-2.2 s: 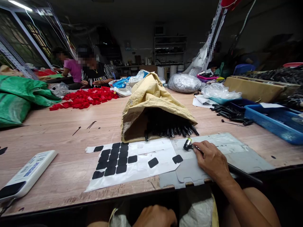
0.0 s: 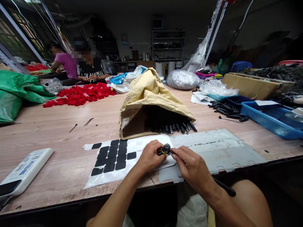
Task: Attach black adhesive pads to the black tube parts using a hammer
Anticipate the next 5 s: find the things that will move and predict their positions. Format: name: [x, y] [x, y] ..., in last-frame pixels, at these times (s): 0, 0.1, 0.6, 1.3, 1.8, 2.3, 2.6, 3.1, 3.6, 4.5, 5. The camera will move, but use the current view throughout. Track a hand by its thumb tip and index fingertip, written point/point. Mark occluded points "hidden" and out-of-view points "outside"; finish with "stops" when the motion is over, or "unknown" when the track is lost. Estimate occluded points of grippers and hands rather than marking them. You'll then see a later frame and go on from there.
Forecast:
small hammer with black handle: [173, 153] [179, 148] [197, 141] [195, 141] [195, 142] [196, 141] [196, 140] [185, 141] [178, 145] [197, 141] [197, 140]
black tube part: hidden hidden hidden hidden hidden [151, 126] [165, 149] [164, 150] [165, 149] [165, 150] hidden
left hand: [165, 155]/[165, 154] [166, 155]/[166, 153] [168, 150]/[168, 151] [161, 226]/[163, 212] [146, 122]/[144, 122] [153, 130]/[152, 127] [167, 153]/[167, 149] [166, 154]/[167, 150] [167, 153]/[167, 149] [168, 151]/[167, 150] outside/[169, 219]
right hand: [179, 154]/[172, 149] [182, 151]/[176, 146] [198, 143]/[194, 139] [197, 143]/[195, 139] [197, 143]/[195, 139] [197, 142]/[195, 139] [199, 143]/[196, 139] [189, 145]/[184, 139] [181, 150]/[174, 144] [200, 143]/[196, 138] [200, 143]/[196, 138]

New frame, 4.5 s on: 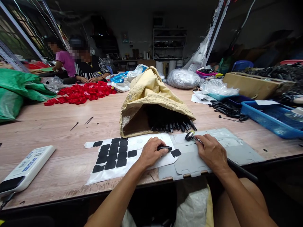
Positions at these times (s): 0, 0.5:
left hand: [167, 149]/[167, 149] [168, 222]/[168, 214]

